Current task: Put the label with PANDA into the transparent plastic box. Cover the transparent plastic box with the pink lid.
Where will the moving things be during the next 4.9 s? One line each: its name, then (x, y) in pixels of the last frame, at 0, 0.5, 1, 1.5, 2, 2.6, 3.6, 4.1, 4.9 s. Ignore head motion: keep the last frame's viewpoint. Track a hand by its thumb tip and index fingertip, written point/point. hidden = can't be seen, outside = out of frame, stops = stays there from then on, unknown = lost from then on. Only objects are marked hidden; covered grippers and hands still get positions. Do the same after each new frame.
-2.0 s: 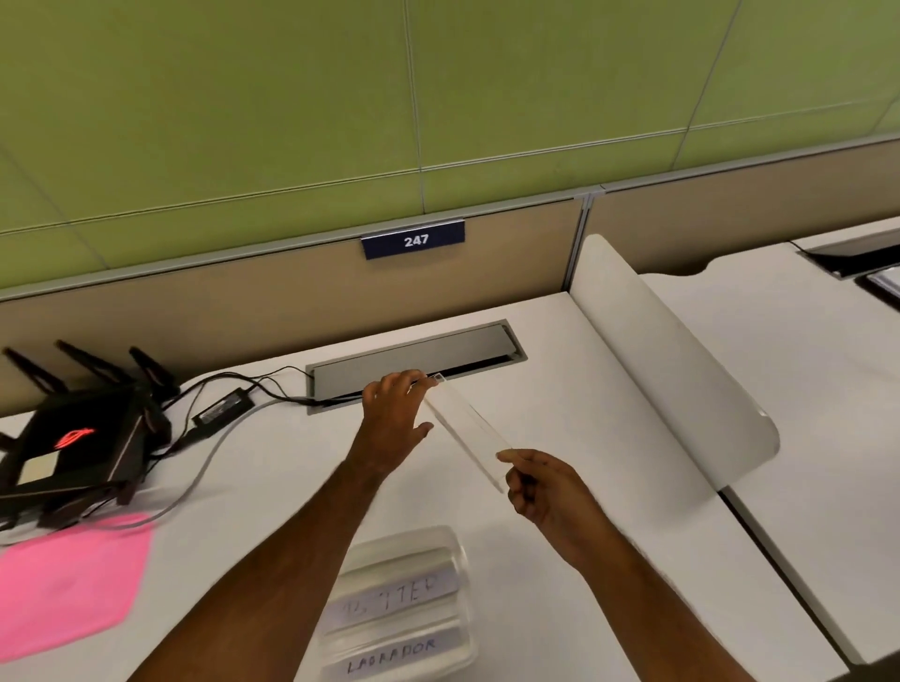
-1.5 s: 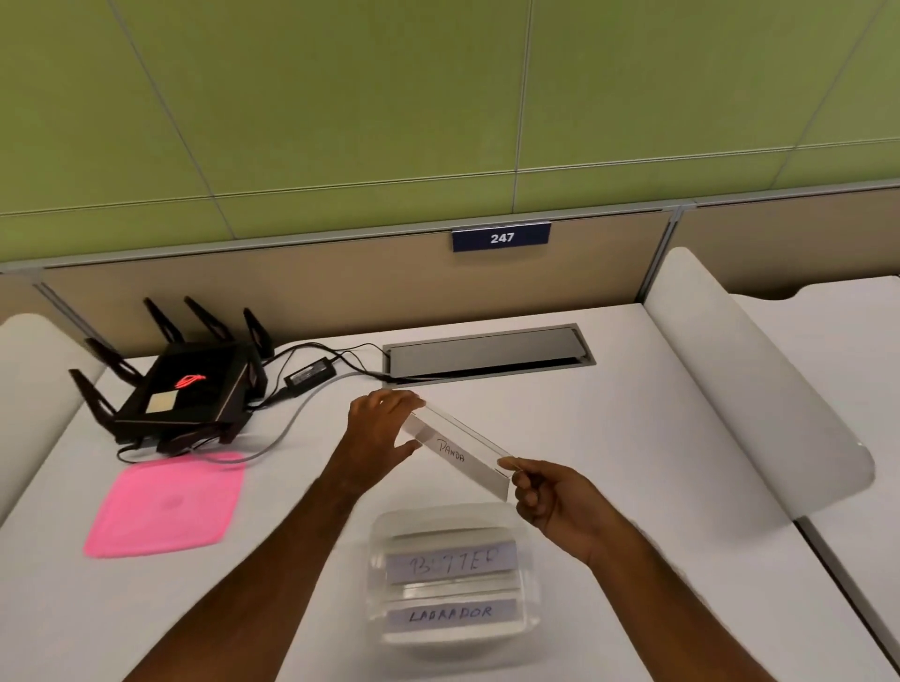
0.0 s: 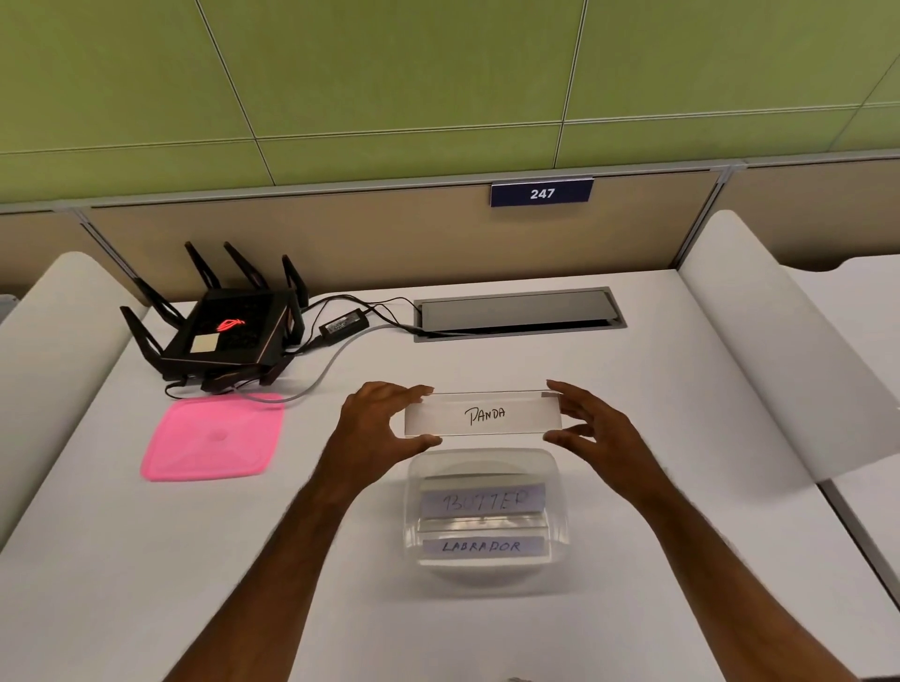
clear label holder marked PANDA: (484, 413) (485, 423) (491, 484) (488, 517) (485, 537) stops
left hand: (438, 437)/(425, 386) (441, 446)/(429, 396) (449, 512)/(440, 466) (448, 530)/(440, 504) (435, 533)/(439, 518) (431, 527)/(427, 517) (305, 487)/(277, 451) (229, 474)/(195, 449) (186, 430)/(141, 435)
right hand: (547, 434)/(549, 383) (549, 447)/(552, 397) (548, 508)/(537, 462) (544, 519)/(531, 489) (544, 518)/(529, 508) (551, 542)/(533, 515) (383, 458)/(396, 412) (323, 455)/(335, 415) (263, 459)/(282, 427)

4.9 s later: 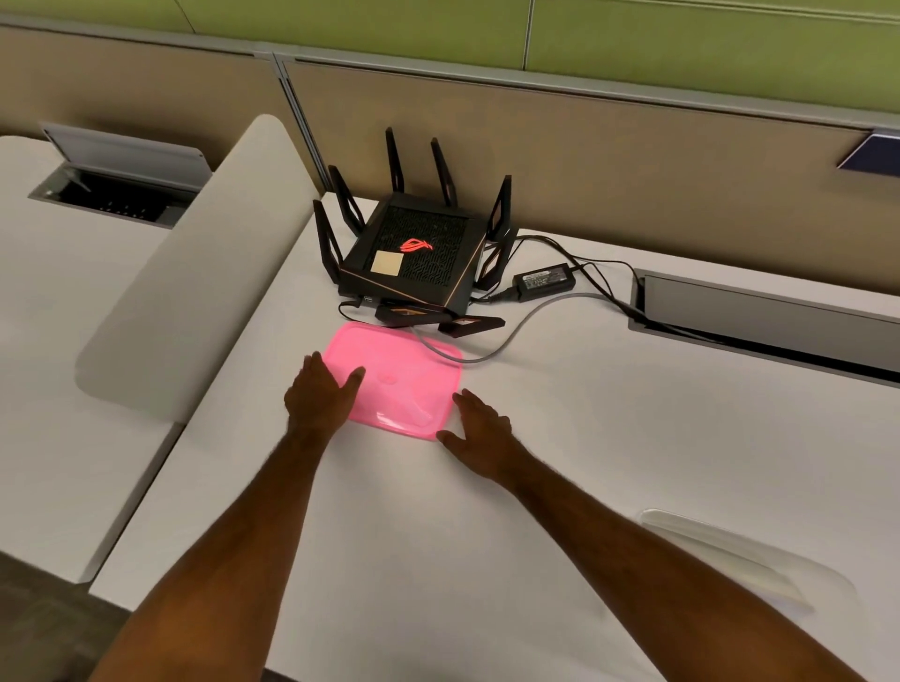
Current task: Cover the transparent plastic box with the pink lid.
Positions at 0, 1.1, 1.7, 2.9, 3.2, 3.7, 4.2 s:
pink plastic lid: (394, 380) (390, 417) (485, 418) (716, 544) (738, 576) (747, 614) (755, 623)
left hand: (363, 369)/(315, 356) (333, 403)/(294, 396) (382, 404)/(389, 392) (612, 522)/(626, 490) (626, 552)/(640, 514) (633, 581)/(658, 543) (641, 590)/(669, 559)
right hand: (440, 430)/(458, 392) (454, 458)/(475, 412) (601, 460)/(592, 432) (841, 594)/(861, 562) (862, 634)/(885, 595) (874, 673)/(879, 639) outside/(890, 649)

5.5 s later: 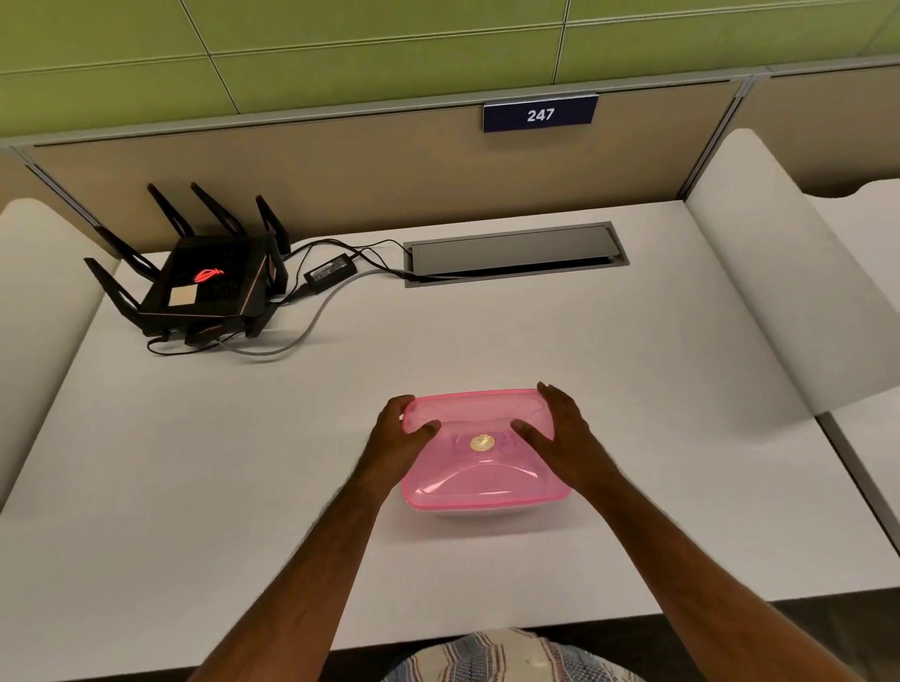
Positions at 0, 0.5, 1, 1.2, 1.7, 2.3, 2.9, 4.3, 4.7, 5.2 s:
left hand: (435, 421)/(414, 397) (435, 424)/(417, 398) (436, 423)/(417, 398) (435, 421)/(417, 397) (434, 424)/(420, 397) (422, 435)/(408, 405) (419, 446)/(408, 412) (417, 398)/(416, 401) stops
right hand: (516, 420)/(543, 384) (525, 425)/(550, 388) (534, 420)/(549, 387) (539, 417)/(552, 386) (539, 427)/(554, 393) (545, 423)/(555, 391) (548, 426)/(556, 394) (552, 393)/(541, 402) stops

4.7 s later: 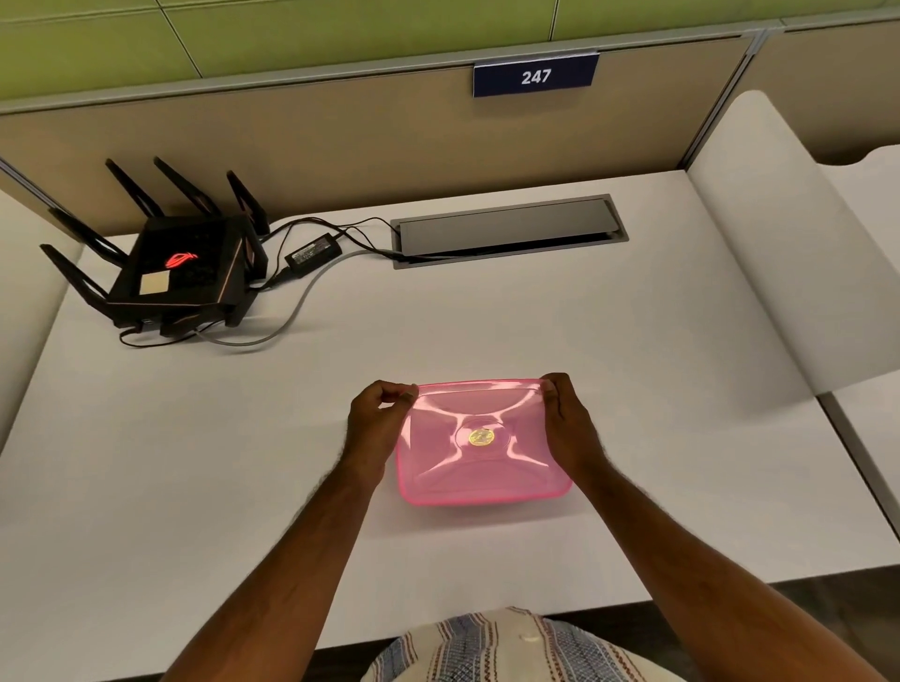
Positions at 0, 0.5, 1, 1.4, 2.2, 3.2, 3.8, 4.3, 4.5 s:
left hand: (413, 390)/(409, 394) (410, 392)/(407, 392) (412, 412)/(404, 398) (420, 473)/(407, 510) (417, 485)/(422, 495) (415, 485)/(420, 504) (401, 410)/(400, 419) (418, 398)/(412, 398) (418, 399)/(413, 398)
right hand: (549, 382)/(540, 391) (548, 379)/(539, 390) (548, 382)/(542, 391) (548, 384)/(542, 393) (548, 383)/(541, 392) (558, 470)/(564, 456) (558, 389)/(556, 395) (544, 380)/(546, 392) (544, 379)/(546, 392)

